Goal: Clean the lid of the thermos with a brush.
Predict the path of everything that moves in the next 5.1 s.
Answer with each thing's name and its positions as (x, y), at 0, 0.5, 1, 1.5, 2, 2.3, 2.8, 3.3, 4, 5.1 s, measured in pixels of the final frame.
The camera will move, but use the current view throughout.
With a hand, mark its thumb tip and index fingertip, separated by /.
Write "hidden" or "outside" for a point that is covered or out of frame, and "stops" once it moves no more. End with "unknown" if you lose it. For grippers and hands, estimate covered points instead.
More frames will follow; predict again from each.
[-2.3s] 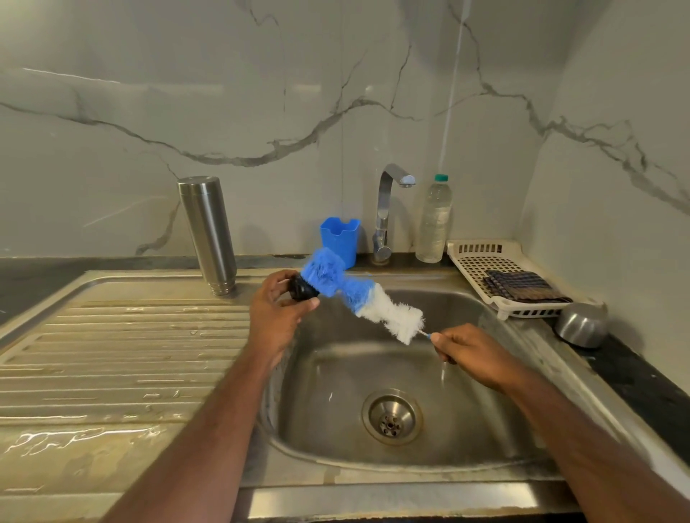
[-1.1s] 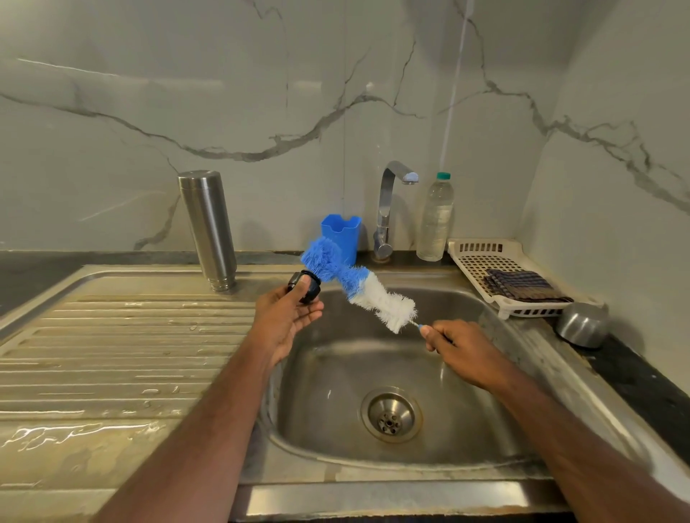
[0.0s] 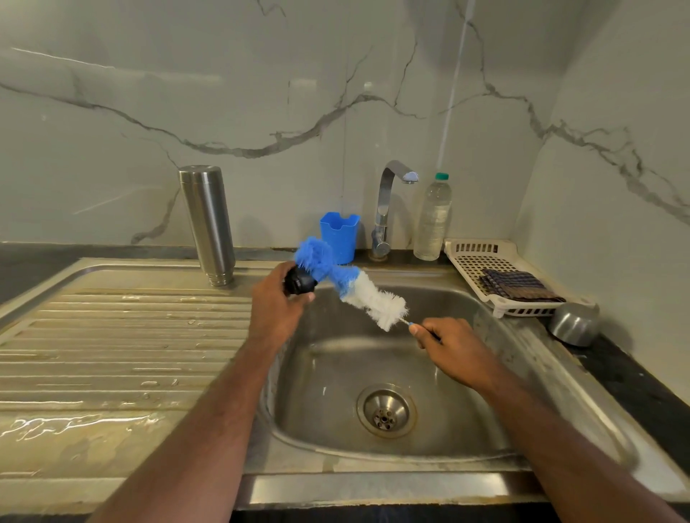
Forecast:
blue and white bottle brush: (362, 291) (377, 285) (369, 284) (363, 284) (369, 297) (374, 297) (373, 292) (366, 295) (364, 296) (379, 295)
black thermos stopper: (300, 280) (305, 268) (299, 271) (302, 276) (291, 289) (298, 292) (309, 291) (307, 291) (310, 291) (301, 282)
left hand: (312, 294)/(296, 265) (314, 282)/(305, 262) (285, 261)/(311, 270) (286, 260)/(316, 273) (285, 273)/(306, 285) (294, 278)/(313, 292) (302, 278)/(322, 291) (304, 279)/(321, 291) (303, 277)/(323, 287) (292, 267)/(315, 281)
right hand: (413, 325)/(429, 350) (428, 322)/(437, 351) (420, 323)/(432, 349) (413, 323)/(426, 345) (422, 326)/(438, 346) (427, 326)/(440, 345) (425, 324)/(439, 346) (418, 327)/(430, 350) (414, 329)/(427, 351) (433, 325)/(442, 352)

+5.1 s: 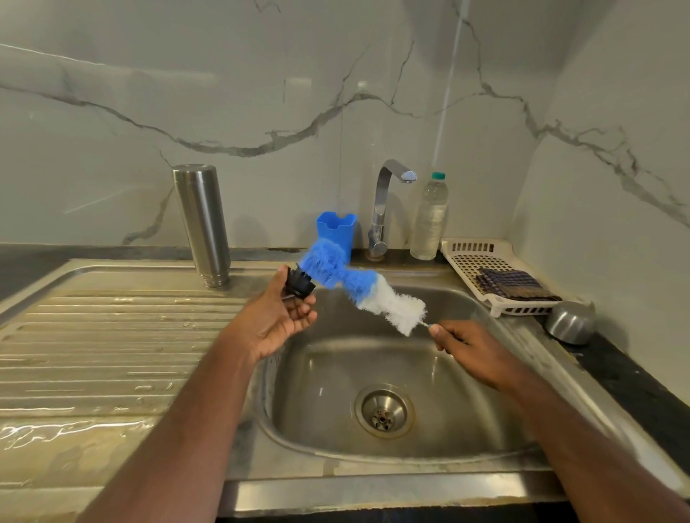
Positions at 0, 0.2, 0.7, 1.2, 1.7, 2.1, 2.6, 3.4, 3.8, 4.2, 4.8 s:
blue and white bottle brush: (377, 295) (376, 289) (382, 299) (373, 281) (377, 295) (378, 284) (375, 294) (381, 294) (380, 301) (372, 290) (379, 300)
black thermos stopper: (299, 283) (311, 284) (296, 275) (322, 278) (297, 274) (321, 275) (306, 280) (305, 275) (298, 281) (317, 290) (297, 279)
left hand: (289, 267)/(312, 282) (315, 290)/(312, 279) (310, 288)/(294, 268) (328, 294)/(316, 270) (307, 285)/(294, 265) (328, 295)/(314, 263) (315, 288)/(305, 271) (316, 289)/(297, 274) (311, 293)/(293, 273) (327, 296)/(315, 287) (312, 289)/(300, 274)
right hand: (431, 325)/(441, 352) (425, 324)/(435, 354) (436, 323)/(455, 355) (422, 319)/(433, 349) (428, 325)/(445, 355) (427, 320)/(441, 350) (427, 326)/(441, 352) (432, 325)/(445, 354) (433, 327)/(451, 356) (421, 324)/(436, 352) (431, 327)/(450, 353)

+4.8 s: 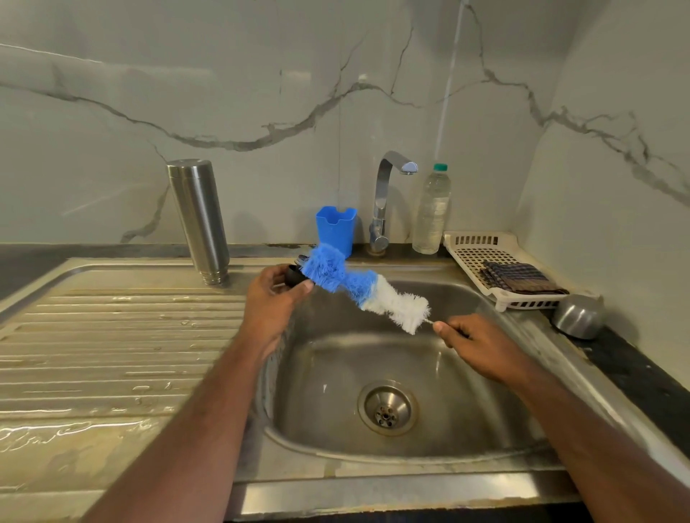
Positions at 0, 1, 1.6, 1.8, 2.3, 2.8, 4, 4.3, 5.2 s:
blue and white bottle brush: (381, 295) (380, 294) (382, 287) (367, 283) (372, 293) (373, 278) (374, 277) (379, 278) (365, 305)
black thermos stopper: (296, 275) (294, 273) (304, 273) (310, 280) (284, 268) (314, 274) (322, 270) (322, 270) (303, 257)
left hand: (312, 285)/(299, 270) (310, 288)/(286, 263) (314, 285)/(300, 269) (315, 280)/(308, 276) (283, 269)/(291, 268) (316, 279)/(313, 266) (314, 283)/(310, 275) (315, 280)/(311, 274) (292, 273)/(298, 271)
right hand: (434, 322)/(454, 349) (433, 322)/(453, 353) (434, 316)/(452, 345) (422, 315)/(443, 338) (428, 320)/(450, 346) (422, 315)/(441, 343) (421, 317)/(444, 346) (427, 317)/(448, 348) (423, 327)/(449, 352)

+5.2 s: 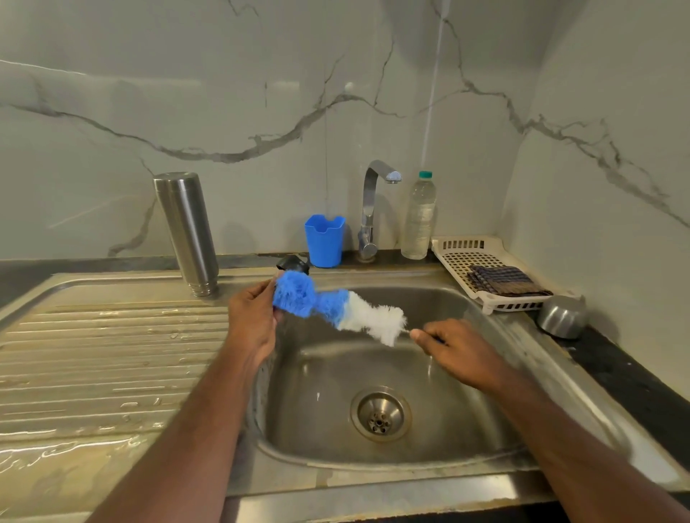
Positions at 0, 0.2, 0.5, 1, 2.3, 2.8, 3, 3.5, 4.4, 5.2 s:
blue and white bottle brush: (355, 313) (364, 297) (366, 293) (363, 282) (329, 274) (309, 271) (304, 279) (299, 282) (531, 241) (585, 258)
black thermos stopper: (292, 266) (280, 276) (289, 278) (313, 285) (276, 288) (249, 279) (238, 276) (232, 278) stops
steel thermos cup lid: (563, 316) (563, 316) (563, 316) (563, 316) (563, 316) (563, 316) (563, 316) (563, 316) (563, 316) (580, 323)
left hand: (281, 283)/(287, 281) (273, 277)/(278, 286) (285, 284)/(286, 290) (312, 298)/(303, 277) (280, 278)/(284, 279) (264, 283)/(246, 274) (248, 283)/(234, 272) (243, 285)/(224, 279) (472, 347)/(452, 336) (579, 347)/(561, 313)
right hand: (412, 333)/(438, 357) (420, 323)/(443, 349) (421, 322)/(444, 348) (414, 317)/(435, 344) (375, 296)/(388, 322) (350, 295)/(362, 317) (344, 298)/(357, 316) (339, 302)/(354, 318) (579, 298)/(578, 323) (629, 310)/(623, 332)

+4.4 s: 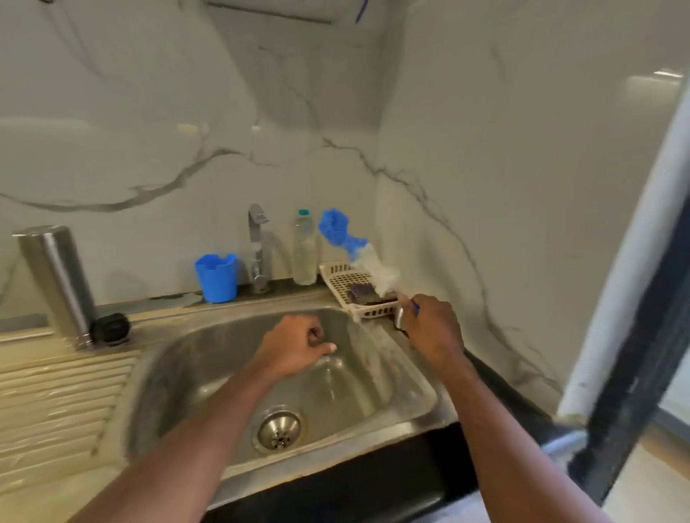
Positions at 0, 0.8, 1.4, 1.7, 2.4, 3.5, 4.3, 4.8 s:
blue and white bottle brush: (369, 260) (412, 268) (301, 322) (275, 323) (240, 325) stops
steel thermos cup lid: (400, 318) (416, 318) (221, 335) (193, 334) (186, 329) (178, 325) (174, 329) (171, 323)
left hand: (335, 348)/(321, 343) (420, 336)/(409, 312) (222, 325)/(225, 332) (190, 317)/(207, 325) (195, 344)/(189, 315) (192, 336)/(184, 310) (183, 330)/(178, 307) (177, 326)/(176, 307)
right hand: (403, 297)/(408, 317) (440, 302)/(444, 319) (360, 334)/(370, 341) (336, 331)/(340, 325) (300, 321)/(305, 320) (293, 326)/(301, 327) (303, 325)/(310, 325) (298, 321)/(310, 336)

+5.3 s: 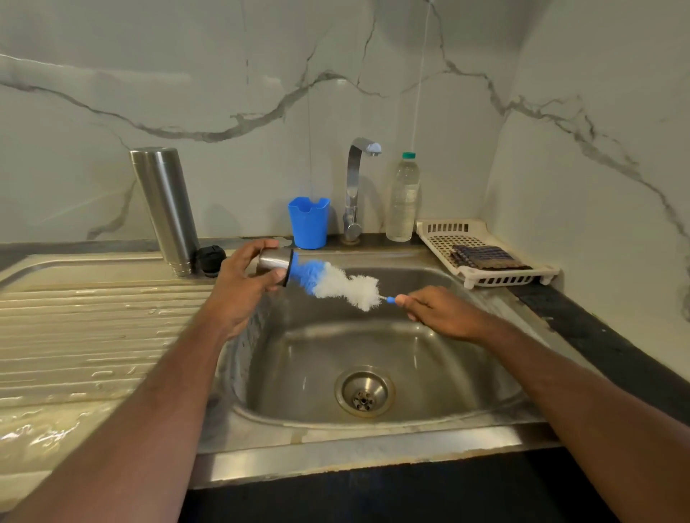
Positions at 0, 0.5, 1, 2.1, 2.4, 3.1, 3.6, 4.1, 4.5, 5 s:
blue and white bottle brush: (334, 283) (338, 283) (331, 277) (329, 265) (338, 282) (323, 275) (332, 274) (347, 285) (332, 270) (335, 257)
steel thermos cup lid: (275, 264) (278, 267) (269, 262) (263, 262) (270, 285) (269, 280) (270, 271) (272, 283) (264, 276) (258, 266)
left hand: (281, 273)/(278, 247) (284, 275)/(283, 251) (279, 267)/(275, 245) (262, 242)/(271, 246) (262, 244)/(275, 262) (275, 256)/(278, 262) (269, 247)/(271, 256) (272, 259)/(289, 269) (276, 270)/(274, 267) (254, 254)/(256, 255)
right hand: (397, 295)/(414, 320) (400, 290)/(424, 312) (398, 289)/(418, 305) (397, 271)/(414, 283) (404, 269)/(425, 281) (391, 267)/(410, 268) (388, 278)/(415, 306) (406, 278)/(440, 294) (389, 277)/(415, 304) (393, 281)/(395, 299)

